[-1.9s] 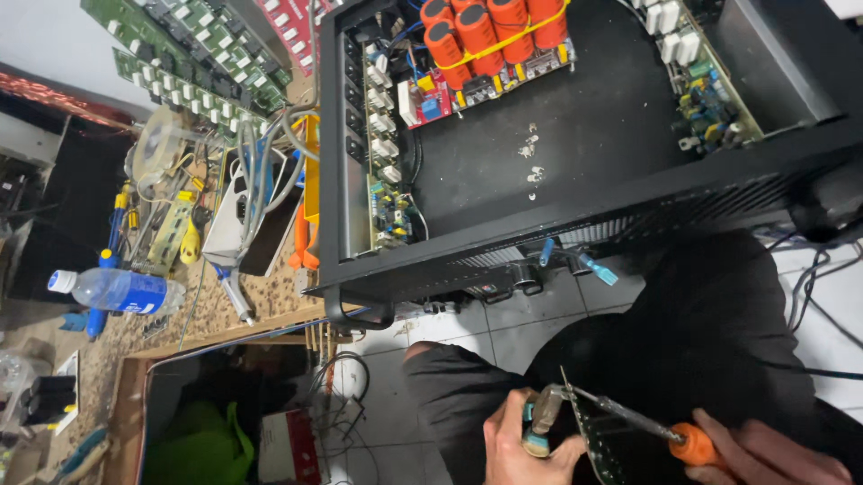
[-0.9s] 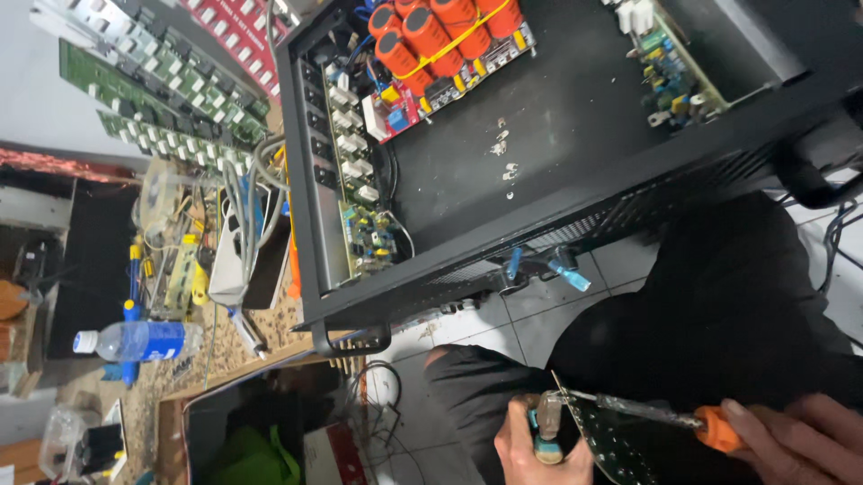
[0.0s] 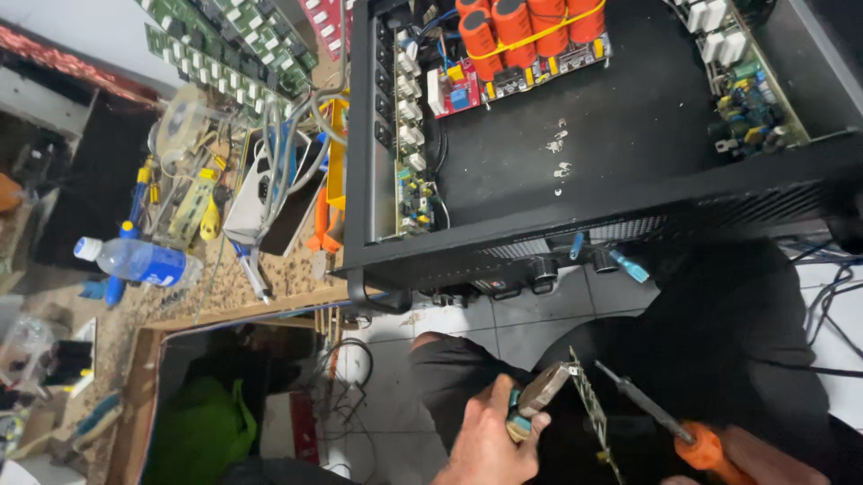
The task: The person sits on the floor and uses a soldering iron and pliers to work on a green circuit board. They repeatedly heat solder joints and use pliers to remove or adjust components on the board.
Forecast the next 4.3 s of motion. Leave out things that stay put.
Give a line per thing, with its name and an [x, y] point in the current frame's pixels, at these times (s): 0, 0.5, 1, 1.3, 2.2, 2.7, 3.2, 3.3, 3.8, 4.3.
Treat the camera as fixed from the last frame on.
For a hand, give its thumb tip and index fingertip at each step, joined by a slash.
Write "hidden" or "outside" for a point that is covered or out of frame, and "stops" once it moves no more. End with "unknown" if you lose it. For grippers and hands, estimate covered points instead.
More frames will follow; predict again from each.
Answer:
orange-handled soldering iron: [678, 431] [654, 392] [656, 397] [625, 412] [620, 418] [621, 389] [632, 458] [627, 458] [611, 461] [616, 451]
pliers with teal and cream handles: [530, 403] [514, 394] [497, 394] [474, 386] [464, 394] [484, 385] [479, 391] [480, 393] [474, 392] [481, 382]
green circuit board: [593, 415] [593, 417] [589, 423] [576, 435] [572, 438] [571, 431] [579, 463] [577, 462] [568, 461] [573, 450]
left hand: [549, 414]/[516, 382] [487, 431]/[491, 389] [471, 429]/[487, 369] [423, 414]/[458, 364] [436, 425]/[449, 378] [472, 392]/[475, 373] [474, 392]/[488, 364] [473, 392]/[488, 363] [466, 391]/[483, 359] [474, 386]/[491, 352]
right hand: [666, 464]/[669, 437] [599, 408]/[630, 418] [597, 416]/[627, 430] [580, 421]/[627, 447] [573, 420]/[627, 443] [600, 451]/[577, 394] outside/[649, 433] outside/[648, 435] outside/[635, 435] [652, 480]/[644, 426]

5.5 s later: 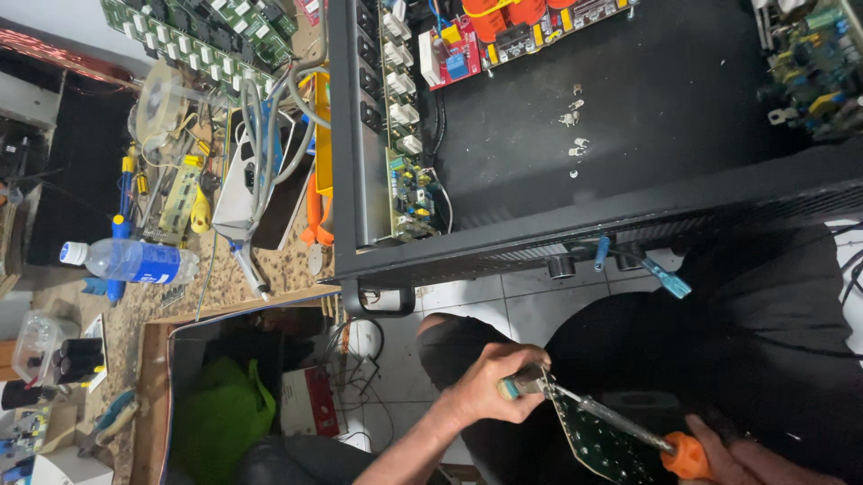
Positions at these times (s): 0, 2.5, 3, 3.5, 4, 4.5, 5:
orange-handled soldering iron: [655, 443] [620, 361] [650, 373] [663, 379] [655, 384] [654, 388] [638, 412]
pliers with teal and cream handles: [522, 384] [229, 241] [459, 386] [485, 364] [491, 364] [500, 381] [505, 374]
green circuit board: [604, 439] [568, 354] [599, 371] [608, 369] [601, 357] [609, 367] [600, 368]
small metal terminal clip: hidden [358, 153] [604, 116] stops
left hand: [549, 384]/[549, 366] [182, 336]/[176, 226] [423, 423]/[438, 402] [451, 397]/[459, 329] [450, 399]/[469, 364] [506, 404]/[479, 391] [484, 405]/[485, 380]
right hand: [693, 473]/[689, 416] [619, 400]/[617, 367] [639, 419]/[642, 393] [650, 417]/[661, 408] [651, 419]/[658, 400] [664, 422]/[666, 411] [650, 437]/[642, 405]

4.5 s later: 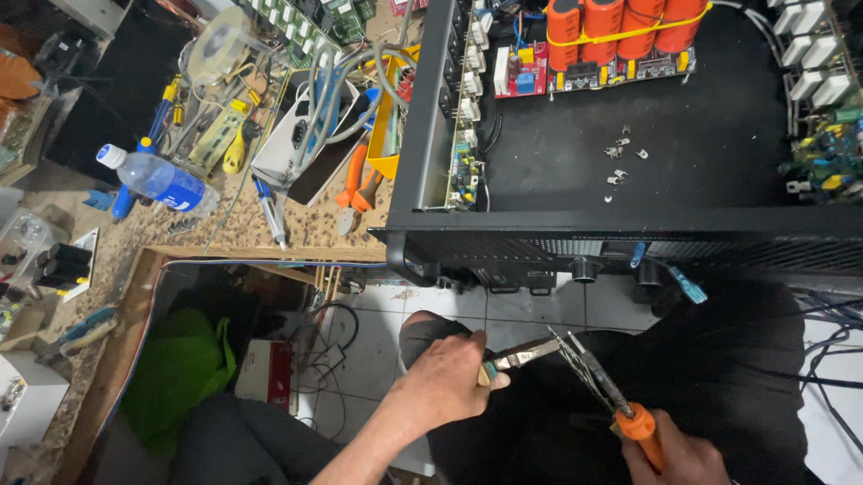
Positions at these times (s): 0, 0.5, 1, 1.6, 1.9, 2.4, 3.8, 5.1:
orange-handled soldering iron: [624, 407] [604, 429] [607, 424] [598, 364] [590, 370] [567, 385] [639, 437] [565, 360]
pliers with teal and cream handles: [496, 364] [496, 363] [494, 354] [507, 361] [490, 363] [482, 361] [522, 382] [458, 383]
green circuit board: [588, 381] [577, 382] [570, 405] [582, 418] [575, 418] [556, 422] [583, 427] [563, 448]
left hand: [498, 384]/[475, 369] [471, 387]/[476, 366] [486, 363]/[488, 350] [492, 367]/[497, 348] [451, 369]/[472, 344] [446, 363]/[488, 335] [530, 384]/[535, 366] [420, 383]/[455, 352]
right hand: [626, 439]/[631, 429] [610, 452]/[609, 423] [574, 452]/[590, 433] [565, 432]/[566, 348] [556, 435]/[556, 370] [535, 452]/[544, 395] [674, 460]/[673, 423] [548, 392]/[550, 392]

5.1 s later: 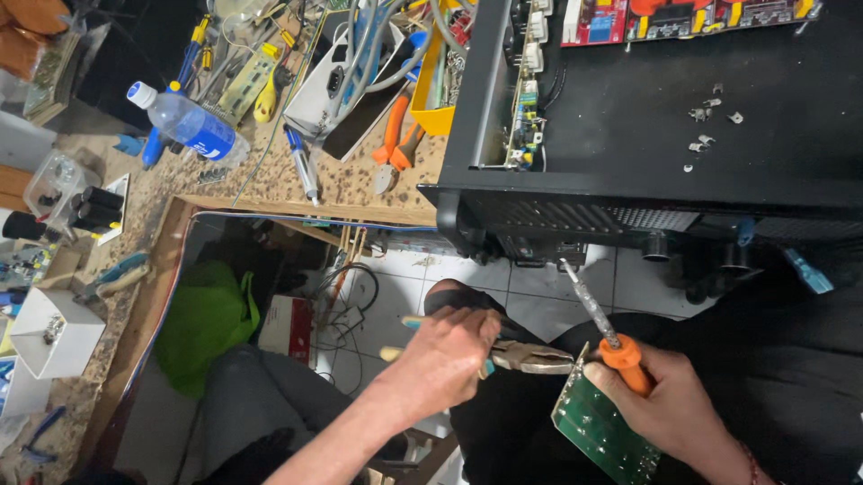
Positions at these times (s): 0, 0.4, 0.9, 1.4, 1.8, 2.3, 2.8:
orange-handled soldering iron: [612, 339] [618, 337] [649, 346] [644, 362] [681, 407] [669, 406] [674, 410]
pliers with teal and cream handles: [496, 354] [494, 360] [535, 338] [536, 341] [539, 336] [530, 329] [533, 333]
green circuit board: [604, 428] [600, 420] [614, 420] [595, 418] [592, 408] [588, 399] [593, 401]
left hand: [456, 351]/[495, 322] [471, 375]/[494, 338] [530, 340]/[545, 320] [531, 342]/[541, 327] [536, 341]/[542, 315] [520, 340]/[522, 314] [525, 343]/[523, 320]
right hand: [591, 371]/[593, 371] [592, 373]/[598, 373] [616, 382]/[624, 364] [610, 391]/[631, 393] [664, 431]/[680, 413] [690, 445]/[706, 395] [718, 446]/[717, 401]

